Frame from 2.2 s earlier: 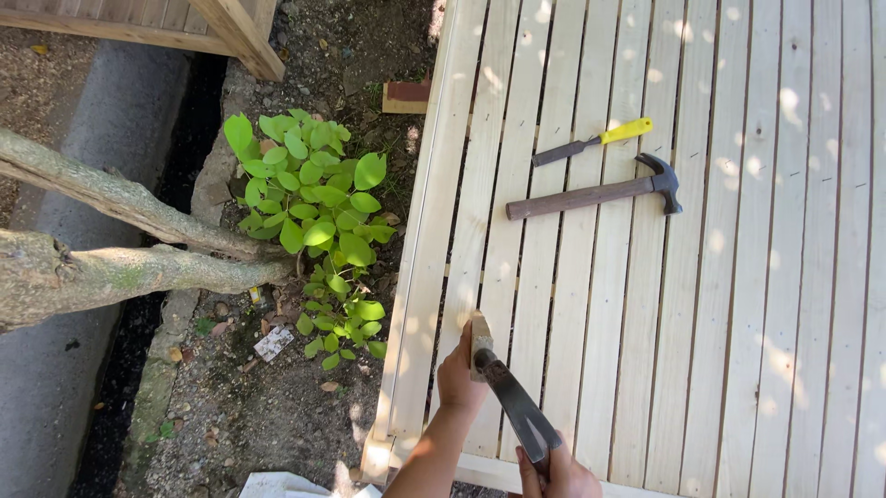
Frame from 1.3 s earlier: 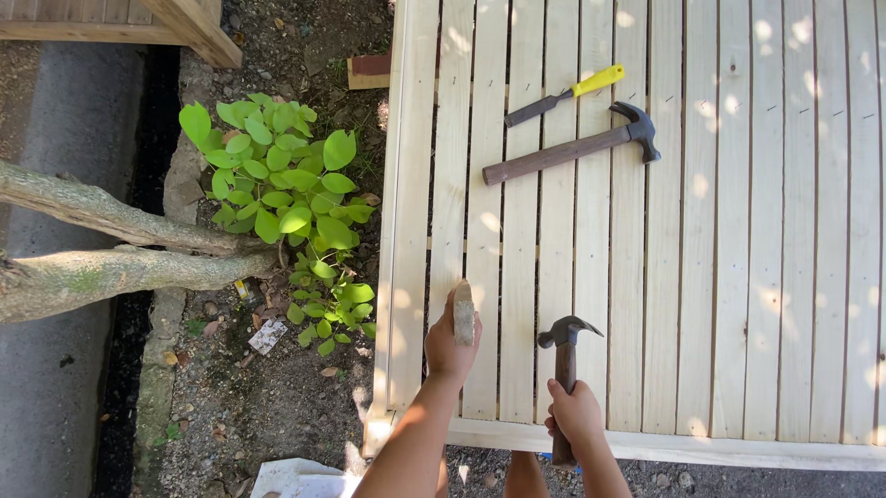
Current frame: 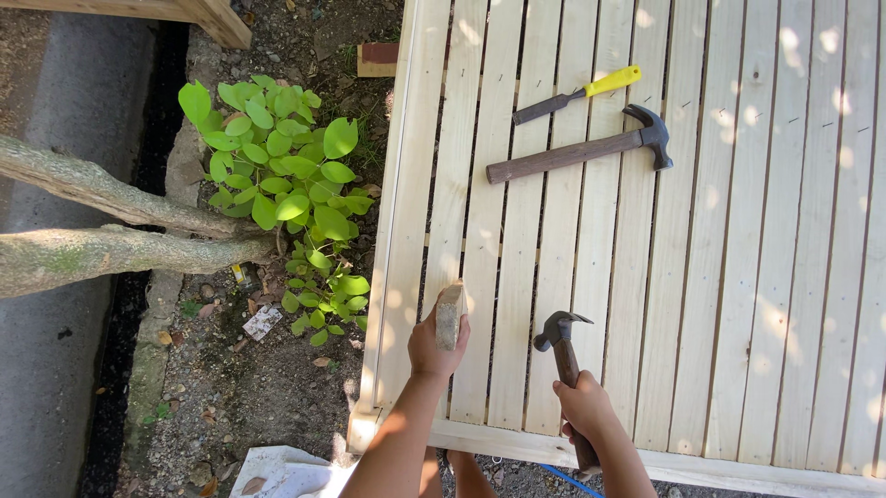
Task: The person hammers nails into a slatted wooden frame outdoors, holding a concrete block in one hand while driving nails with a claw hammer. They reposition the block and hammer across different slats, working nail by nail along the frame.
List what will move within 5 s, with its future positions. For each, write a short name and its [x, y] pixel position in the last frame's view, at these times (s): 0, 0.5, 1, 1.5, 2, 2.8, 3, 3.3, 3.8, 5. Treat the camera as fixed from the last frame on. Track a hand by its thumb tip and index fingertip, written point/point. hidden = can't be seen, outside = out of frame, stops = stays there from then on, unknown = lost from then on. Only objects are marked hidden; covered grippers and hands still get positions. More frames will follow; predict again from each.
wedge-shaped tan block: [450, 317] [445, 315] [438, 313] [435, 312] [431, 314] [456, 312] [456, 311] [456, 310] [458, 318] [462, 320]
claw hammer with dark brown handle: [568, 371] [574, 373] [575, 371] [559, 362] [512, 341] [481, 416] [471, 397] [471, 391] [526, 380] [493, 269]
left hand: [467, 315]/[449, 286] [463, 316]/[450, 306] [458, 312]/[446, 320] [456, 312]/[446, 319] [452, 307]/[442, 311] [470, 313]/[449, 281] [467, 315]/[446, 282] [469, 311]/[448, 280] [469, 320]/[449, 288] [471, 324]/[450, 291]
right hand: [556, 383]/[568, 393] [561, 386]/[573, 396] [563, 384]/[576, 396] [547, 375]/[558, 386] [499, 353]/[512, 367] [486, 433]/[501, 408] [489, 431]/[498, 407] [492, 436]/[501, 409] [516, 415]/[528, 399] [490, 295]/[505, 299]

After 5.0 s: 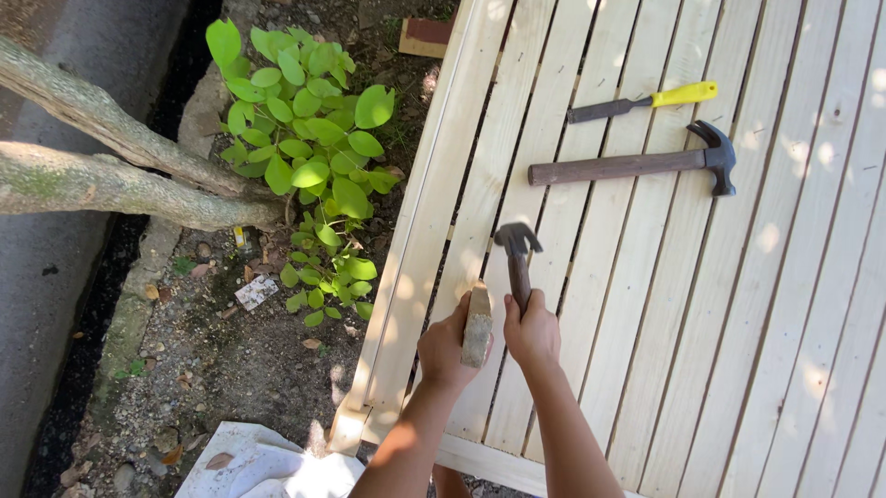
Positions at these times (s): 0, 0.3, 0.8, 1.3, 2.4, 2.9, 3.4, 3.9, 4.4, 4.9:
wedge-shaped tan block: [478, 325] [481, 326] [487, 326] [482, 328] [379, 348] [319, 355] [396, 412] [471, 356] [518, 315] [542, 291]
claw hammer with dark brown handle: [519, 274] [529, 292] [538, 280] [503, 269] [551, 457] outside outside [598, 480] [609, 368] [599, 318]
left hand: [488, 331]/[469, 290] [486, 332]/[473, 288] [488, 330]/[469, 288] [484, 328]/[469, 288] [406, 352]/[384, 345] [381, 393]/[379, 382] [429, 438]/[434, 371] [491, 381]/[483, 326] [533, 330]/[534, 290] [555, 307]/[553, 269]
right hand: [512, 302]/[526, 309] [514, 313]/[531, 322] [504, 292]/[515, 290] [500, 282]/[519, 280] [523, 443]/[525, 467] outside outside [569, 472]/[565, 486] [587, 369]/[590, 388] [582, 324]/[592, 335]

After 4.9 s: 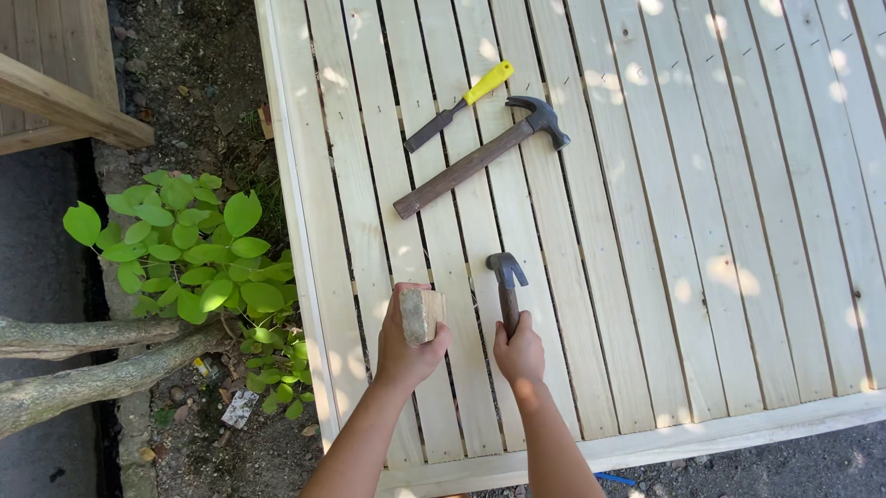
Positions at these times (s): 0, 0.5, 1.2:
wedge-shaped tan block: [422, 315] [410, 308] [342, 298]
claw hammer with dark brown handle: [509, 302] [502, 308] [490, 303]
left hand: [439, 324]/[424, 292] [430, 317]/[413, 290] [366, 298]/[345, 267]
right hand: [496, 314]/[512, 319] [492, 320]/[510, 321] [473, 328]/[486, 333]

